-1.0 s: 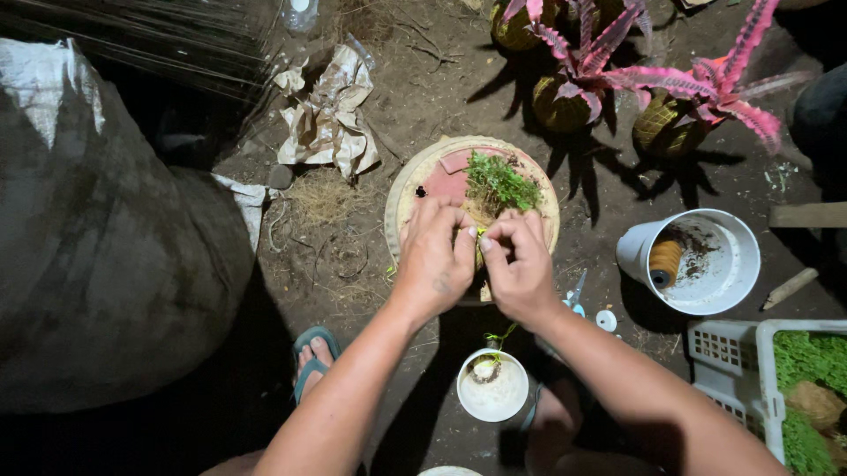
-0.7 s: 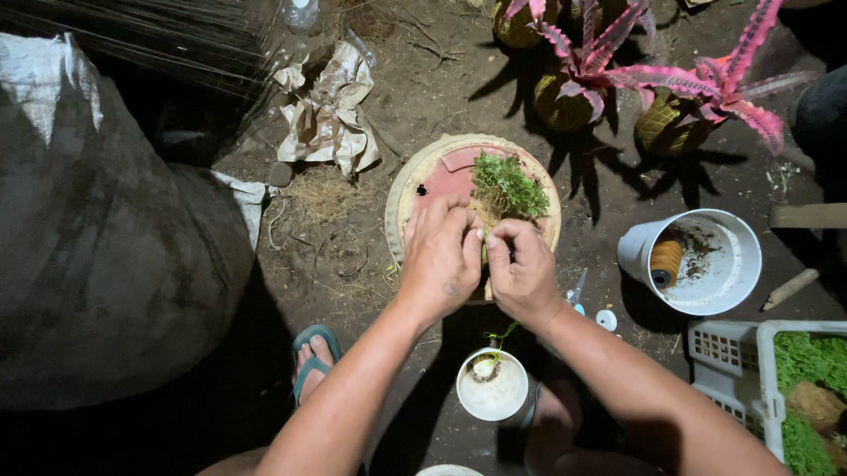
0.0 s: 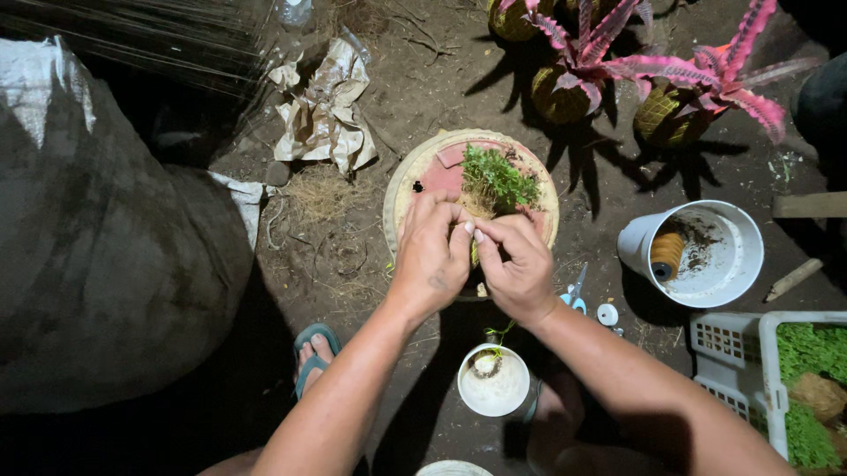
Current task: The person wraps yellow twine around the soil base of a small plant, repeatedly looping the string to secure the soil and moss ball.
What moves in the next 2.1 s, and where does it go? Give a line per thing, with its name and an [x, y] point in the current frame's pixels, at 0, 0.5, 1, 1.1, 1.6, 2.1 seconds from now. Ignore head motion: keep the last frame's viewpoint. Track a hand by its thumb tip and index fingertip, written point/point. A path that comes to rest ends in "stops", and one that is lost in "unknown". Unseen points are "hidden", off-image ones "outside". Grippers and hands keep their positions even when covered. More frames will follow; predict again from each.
left hand: [467, 225]/[464, 217] [471, 230]/[464, 225] [458, 233]/[460, 215] [461, 235]/[463, 220] [473, 241]/[470, 228] [475, 245]/[471, 228]

